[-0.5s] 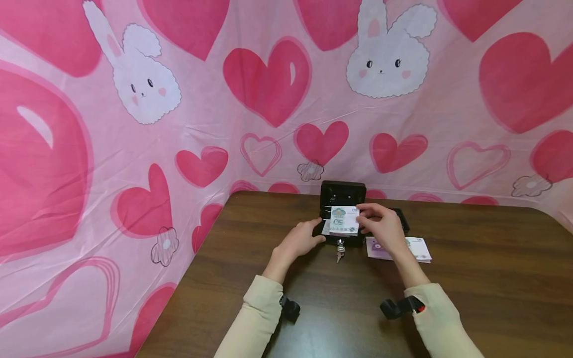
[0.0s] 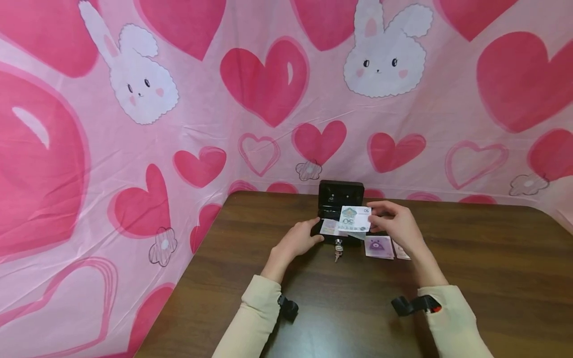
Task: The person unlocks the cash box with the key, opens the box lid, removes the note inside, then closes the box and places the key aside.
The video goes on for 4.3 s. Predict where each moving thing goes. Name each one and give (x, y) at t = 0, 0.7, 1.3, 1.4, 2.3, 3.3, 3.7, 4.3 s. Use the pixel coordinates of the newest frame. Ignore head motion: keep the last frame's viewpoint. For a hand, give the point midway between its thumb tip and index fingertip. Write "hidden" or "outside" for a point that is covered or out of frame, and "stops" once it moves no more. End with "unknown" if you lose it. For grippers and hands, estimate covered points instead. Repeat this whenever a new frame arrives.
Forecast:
green 50 banknote: (355, 219) (368, 234) (379, 254) (382, 259) (383, 270) stops
right hand: (369, 212) (382, 225) (393, 244) (394, 248) (398, 244) (370, 222) (356, 224) (347, 225)

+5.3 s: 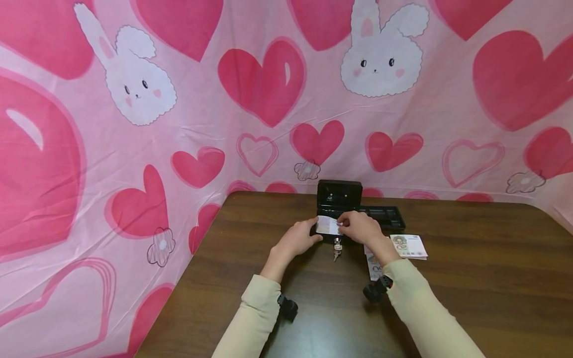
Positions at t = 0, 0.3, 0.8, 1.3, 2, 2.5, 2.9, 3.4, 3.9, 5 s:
pink 100 banknote: (329, 226) (330, 224) (330, 223) (337, 222) (356, 219) (371, 218) (380, 224) (394, 237) (404, 250) (419, 271)
right hand: (339, 227) (339, 222) (340, 221) (349, 218) (369, 211) (386, 211) (396, 217) (409, 228) (419, 240) (430, 248)

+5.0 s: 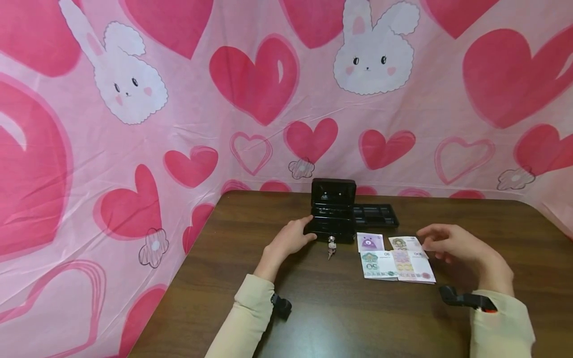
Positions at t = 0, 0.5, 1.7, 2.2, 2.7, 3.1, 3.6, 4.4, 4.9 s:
right hand: (422, 243) (410, 225) (391, 221) (392, 222) (393, 222) (393, 224) (396, 222) (404, 221) (390, 219)

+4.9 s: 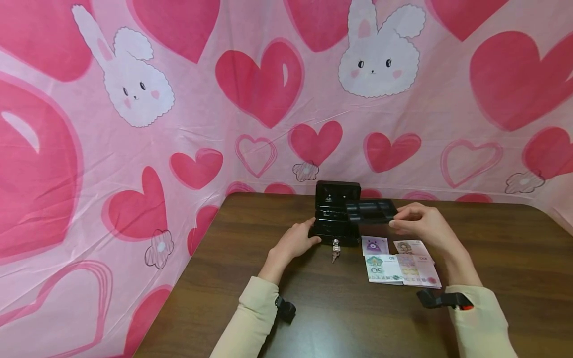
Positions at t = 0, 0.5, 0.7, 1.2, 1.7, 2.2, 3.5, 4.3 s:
black coin tray: (372, 211) (354, 212) (346, 216) (338, 222) (337, 222) (337, 223) (337, 223) hidden
right hand: (395, 222) (376, 223) (367, 227) (355, 235) (355, 238) (361, 227) (362, 201) (363, 217)

